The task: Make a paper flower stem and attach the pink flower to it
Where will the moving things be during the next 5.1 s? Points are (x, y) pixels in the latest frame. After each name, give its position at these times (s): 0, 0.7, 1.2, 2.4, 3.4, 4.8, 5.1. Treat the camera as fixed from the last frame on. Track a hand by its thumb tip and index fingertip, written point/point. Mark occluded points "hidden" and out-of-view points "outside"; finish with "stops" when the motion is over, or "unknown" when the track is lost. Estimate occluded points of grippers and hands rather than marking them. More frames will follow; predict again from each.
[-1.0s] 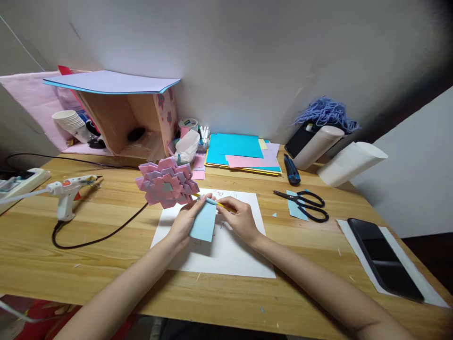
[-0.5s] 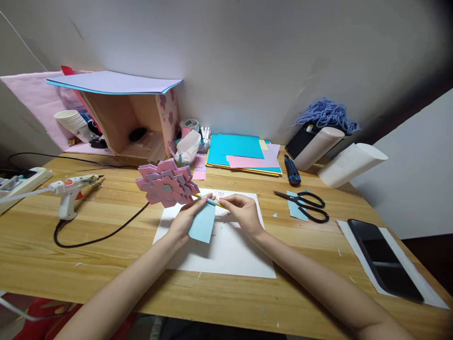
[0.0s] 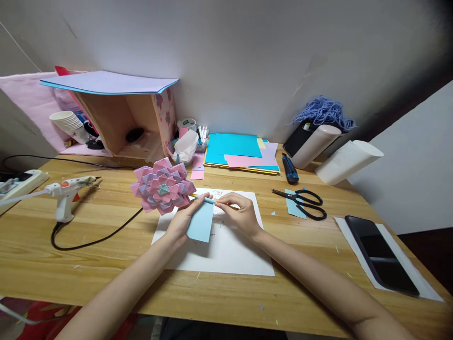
pink paper flower with yellow stem: (165, 187) (164, 186) (175, 167) (205, 141) (242, 134) (225, 120) (237, 121)
black scissors: (302, 201) (302, 201) (302, 201) (302, 201) (298, 197) (270, 217) (275, 212)
light blue paper piece: (201, 221) (199, 217) (198, 202) (205, 174) (212, 163) (221, 160) (229, 160)
left hand: (206, 195)/(210, 194) (203, 195)/(206, 192) (203, 197)/(204, 201) (233, 196)/(236, 197) (224, 187)/(228, 189) (250, 179)/(243, 176) (257, 183)/(251, 181)
right hand: (218, 204)/(217, 206) (237, 188)/(225, 194) (221, 198)/(219, 204) (230, 197)/(225, 188) (307, 210)/(303, 198) (271, 205)/(253, 221) (277, 198)/(258, 220)

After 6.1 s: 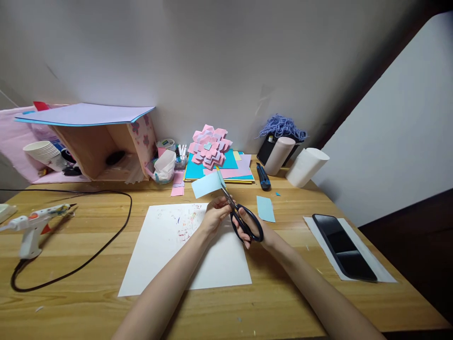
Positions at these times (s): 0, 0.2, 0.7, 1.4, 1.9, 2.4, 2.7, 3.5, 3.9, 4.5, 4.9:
pink paper flower with yellow stem: (210, 149) (211, 149) (209, 152) (207, 151) (207, 152) (206, 154) (200, 157) stops
right hand: (239, 208)/(234, 225) (238, 209)/(233, 226) (235, 212)/(234, 227) (239, 212)/(233, 227) (235, 211)/(236, 226) (235, 208)/(234, 226) (232, 209)/(235, 225) (235, 207)/(239, 224) (240, 202)/(244, 224) (236, 198)/(241, 219) (233, 202)/(243, 219)

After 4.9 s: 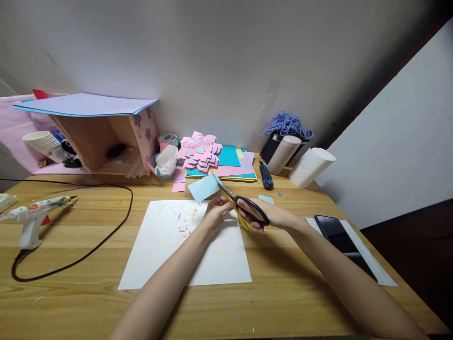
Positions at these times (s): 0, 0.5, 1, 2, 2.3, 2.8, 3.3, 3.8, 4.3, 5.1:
black scissors: (243, 207) (243, 205) (243, 205) (246, 202) (247, 202) (247, 202) (245, 201) (245, 198) (242, 198) (256, 190)
light blue paper piece: (203, 189) (205, 189) (204, 188) (205, 190) (208, 191) (209, 192) (211, 193) (213, 192) (213, 193) (204, 187)
left hand: (236, 201)/(229, 203) (236, 202)/(229, 202) (235, 202)/(227, 203) (235, 203)/(230, 204) (237, 206)/(239, 205) (237, 205)/(236, 205) (239, 206)/(236, 205) (238, 207)/(236, 204) (237, 205)/(234, 203) (237, 205)/(229, 204)
right hand: (237, 200)/(246, 218) (237, 201)/(245, 218) (235, 198)/(242, 219) (241, 190)/(245, 214) (241, 191)/(244, 213) (238, 190)/(242, 213) (234, 192)/(241, 211) (237, 185)/(242, 210) (230, 188)/(239, 208) (254, 181)/(250, 200)

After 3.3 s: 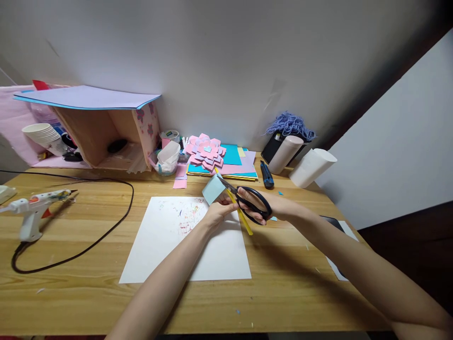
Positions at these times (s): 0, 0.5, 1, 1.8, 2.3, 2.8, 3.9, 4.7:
pink paper flower with yellow stem: (207, 154) (209, 153) (208, 153) (207, 156) (193, 161) (177, 178) (168, 198) (176, 182)
black scissors: (248, 199) (248, 196) (244, 196) (259, 188) (254, 205) (247, 213) (254, 208) (242, 240)
light blue paper piece: (213, 190) (215, 190) (215, 190) (205, 185) stops
left hand: (241, 204)/(238, 203) (240, 205)/(238, 202) (239, 203)/(236, 201) (239, 203)/(230, 202) (232, 196)/(230, 194) (199, 192)/(201, 193) (204, 198)/(203, 191) (204, 194)/(205, 193)
right hand: (237, 189)/(243, 209) (240, 182)/(244, 208) (234, 185)/(241, 206) (257, 179)/(253, 198) (239, 215)/(248, 214) (235, 225)/(242, 222) (244, 207)/(254, 212) (240, 223)/(238, 253)

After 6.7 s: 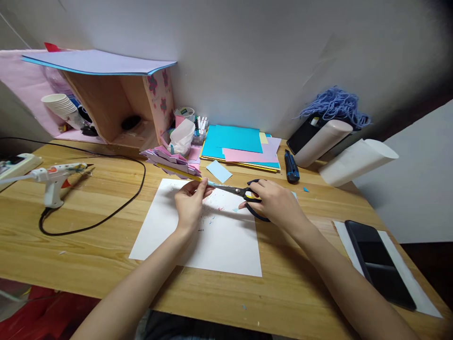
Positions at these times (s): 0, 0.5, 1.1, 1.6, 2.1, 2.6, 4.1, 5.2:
pink paper flower with yellow stem: (174, 162) (175, 163) (178, 165) (180, 166) (181, 167) (184, 167) stops
left hand: (208, 179)/(207, 183) (208, 180)/(207, 182) (211, 181)/(210, 184) (213, 182)/(211, 187) (214, 182)/(213, 188) (216, 183)/(214, 188) (215, 181)/(217, 182) (216, 182)/(218, 182)

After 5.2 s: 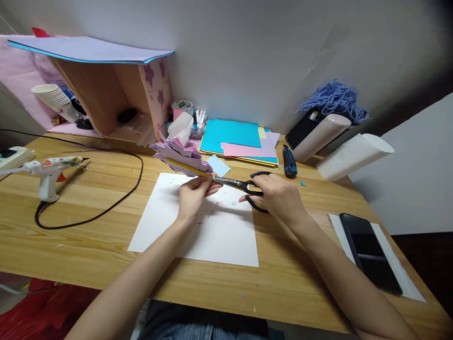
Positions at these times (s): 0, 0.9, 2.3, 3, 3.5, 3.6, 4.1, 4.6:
pink paper flower with yellow stem: (183, 159) (182, 158) (201, 149) (198, 143) (212, 137) (207, 138) (237, 120) (254, 111)
black scissors: (248, 188) (248, 186) (278, 190) stops
left hand: (214, 175)/(216, 176) (210, 172)/(213, 173) (219, 179)/(223, 181) (218, 178)/(216, 186) (225, 182)/(231, 185) (223, 180)/(229, 184) (212, 179)/(220, 177) (213, 161)/(211, 158)
right hand: (242, 193)/(252, 185) (239, 194)/(252, 190) (227, 200)/(220, 207) (220, 210)/(213, 222) (222, 210)/(216, 219) (220, 212)/(214, 220) (235, 194)/(226, 198) (249, 177)/(242, 174)

